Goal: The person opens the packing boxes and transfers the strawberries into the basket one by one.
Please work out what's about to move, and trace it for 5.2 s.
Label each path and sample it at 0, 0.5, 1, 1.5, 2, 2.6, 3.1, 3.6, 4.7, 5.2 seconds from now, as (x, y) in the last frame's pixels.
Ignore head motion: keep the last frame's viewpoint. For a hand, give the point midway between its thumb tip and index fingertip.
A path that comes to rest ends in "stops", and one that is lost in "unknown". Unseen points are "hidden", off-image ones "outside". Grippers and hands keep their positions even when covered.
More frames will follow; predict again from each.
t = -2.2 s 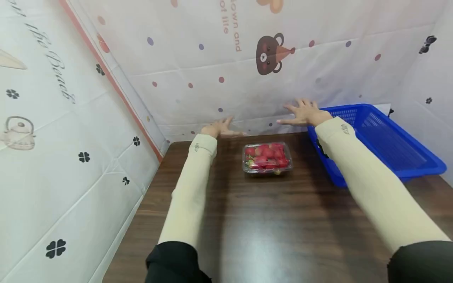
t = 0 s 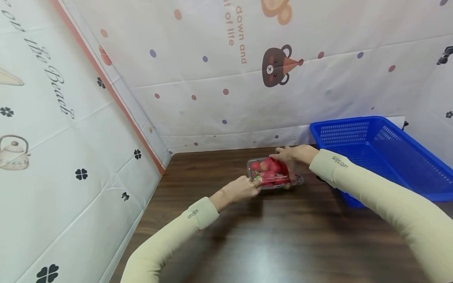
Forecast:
left hand: (259, 190) (258, 187) (250, 180) (251, 176) (251, 177) (252, 177) (250, 176) (251, 176) (255, 162) (257, 158)
right hand: (283, 170) (282, 171) (296, 175) stops

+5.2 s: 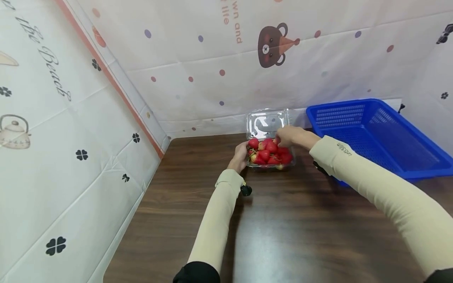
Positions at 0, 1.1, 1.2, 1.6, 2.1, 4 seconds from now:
small leafy strawberry: (277, 142) (269, 145) (269, 144) (290, 115) (333, 132) (319, 142)
right hand: (281, 145) (273, 148) (273, 147) (293, 120) (332, 134) (293, 120)

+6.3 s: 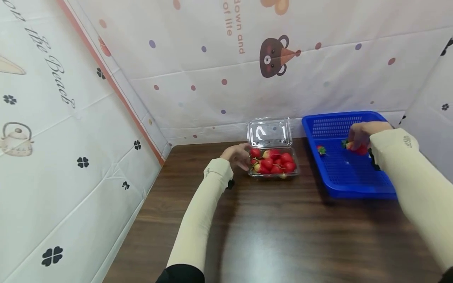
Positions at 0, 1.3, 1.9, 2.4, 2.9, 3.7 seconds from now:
large red strawberry: (357, 147) (332, 153) (338, 155) (334, 156) (334, 156) hidden
right hand: (358, 145) (334, 154) (340, 152) (337, 156) (312, 132) (284, 160)

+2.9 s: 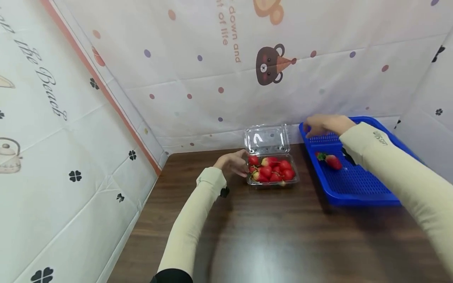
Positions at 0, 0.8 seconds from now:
right hand: (310, 138) (283, 168)

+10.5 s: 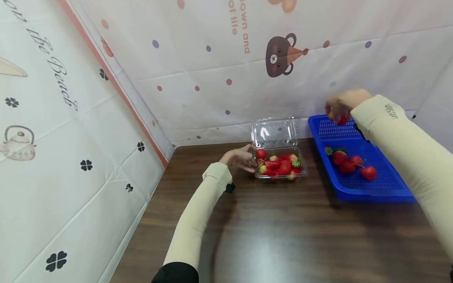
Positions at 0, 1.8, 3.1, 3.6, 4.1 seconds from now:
red strawberry: (341, 119) hidden (334, 169) stops
red strawberry: hidden hidden (331, 136) (343, 157) (345, 152)
right hand: (336, 121) (289, 157) (336, 140) (345, 160) unknown

